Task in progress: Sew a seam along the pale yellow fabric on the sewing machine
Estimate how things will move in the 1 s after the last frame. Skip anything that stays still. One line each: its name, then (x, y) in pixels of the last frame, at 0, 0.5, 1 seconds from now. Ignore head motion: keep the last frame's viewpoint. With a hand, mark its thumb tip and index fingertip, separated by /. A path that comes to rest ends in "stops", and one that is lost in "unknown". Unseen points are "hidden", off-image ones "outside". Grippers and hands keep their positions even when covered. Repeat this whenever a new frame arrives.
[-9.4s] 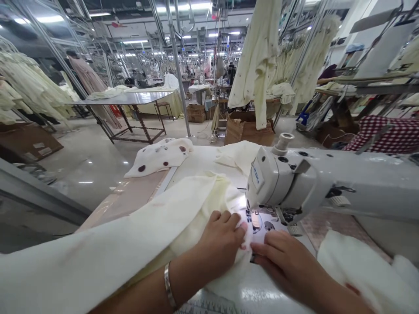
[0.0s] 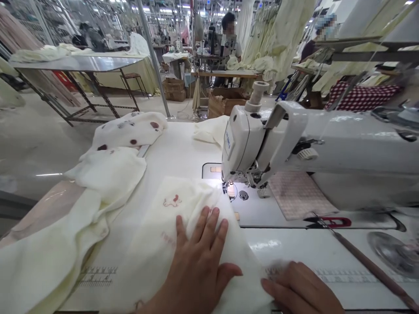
pale yellow garment fabric with red prints: (182, 240) (179, 225) (176, 181)
left hand: (236, 264)/(228, 223) (224, 226)/(222, 197) (214, 179)/(216, 162)

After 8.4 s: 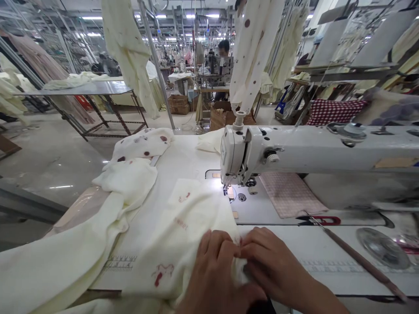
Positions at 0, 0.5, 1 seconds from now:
pale yellow garment fabric with red prints: (187, 244) (187, 235) (180, 212)
left hand: (255, 284)/(241, 257) (236, 263)/(232, 267) (233, 239)/(232, 216)
right hand: (253, 257)/(241, 260) (250, 272)/(244, 278) (239, 226)/(233, 230)

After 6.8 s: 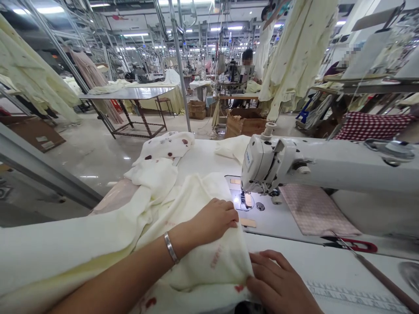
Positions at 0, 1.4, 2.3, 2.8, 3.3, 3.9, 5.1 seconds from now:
pale yellow garment fabric with red prints: (187, 231) (194, 206) (199, 207) (199, 192) (198, 214) (179, 210) (185, 216)
left hand: (235, 223)/(235, 224) (242, 217)/(245, 206) (243, 226)/(246, 226) (237, 197)/(237, 199) unknown
right hand: (257, 282)/(248, 287) (254, 237)/(243, 234) (258, 234)/(247, 233) (250, 211)/(242, 206) (179, 259)/(166, 233) (246, 239)/(235, 226) (249, 226)/(252, 226)

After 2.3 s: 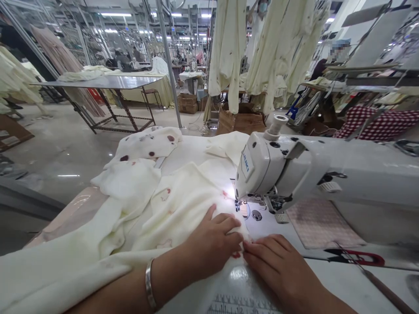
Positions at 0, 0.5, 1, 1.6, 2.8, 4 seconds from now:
pale yellow garment fabric with red prints: (183, 222) (184, 201) (182, 234) (157, 230) (166, 236) (168, 237)
left hand: (238, 245)/(242, 243) (231, 206)/(230, 208) unknown
right hand: (257, 259)/(244, 256) (245, 224)/(236, 216) (152, 306)/(135, 270) (242, 266)/(228, 248) (245, 242)/(248, 244) (246, 246)/(244, 235)

